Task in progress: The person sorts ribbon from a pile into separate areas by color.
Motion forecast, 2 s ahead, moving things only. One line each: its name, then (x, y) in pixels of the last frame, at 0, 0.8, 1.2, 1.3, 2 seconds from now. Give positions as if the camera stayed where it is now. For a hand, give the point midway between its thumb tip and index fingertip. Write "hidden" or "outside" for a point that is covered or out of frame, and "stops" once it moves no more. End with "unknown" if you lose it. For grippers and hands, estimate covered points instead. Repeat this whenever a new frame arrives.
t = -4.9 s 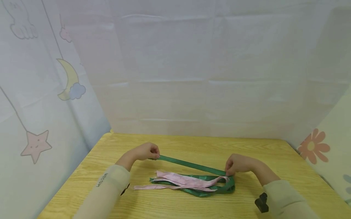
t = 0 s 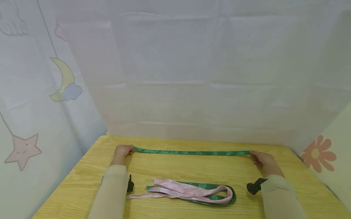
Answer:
left hand: (135, 147) (135, 147) (134, 146) (132, 146) (150, 136)
right hand: (254, 153) (253, 155) (256, 154) (259, 151) (240, 152)

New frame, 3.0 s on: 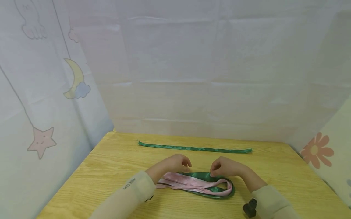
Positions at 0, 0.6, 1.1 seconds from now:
green satin ribbon: (217, 178) (223, 173) (215, 165)
left hand: (194, 171) (193, 165) (174, 137)
right hand: (215, 177) (217, 170) (222, 168)

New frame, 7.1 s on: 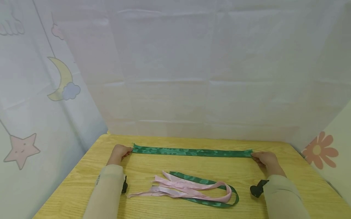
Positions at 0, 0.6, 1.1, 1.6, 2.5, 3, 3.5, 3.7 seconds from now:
left hand: (135, 152) (135, 152) (134, 152) (134, 151) (134, 150) (134, 149) (133, 129) (153, 122)
right hand: (257, 157) (257, 158) (257, 158) (257, 158) (258, 157) (257, 157) (265, 138) (251, 132)

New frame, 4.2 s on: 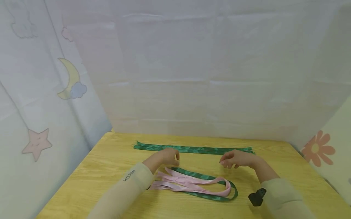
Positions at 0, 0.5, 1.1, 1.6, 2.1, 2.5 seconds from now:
green satin ribbon: (236, 190) (235, 190) (235, 188) (230, 182) (221, 171) (215, 162)
left hand: (183, 164) (182, 171) (193, 163) (191, 165) (175, 157) (161, 154)
right hand: (224, 164) (222, 170) (203, 164) (201, 169) (213, 169) (222, 168)

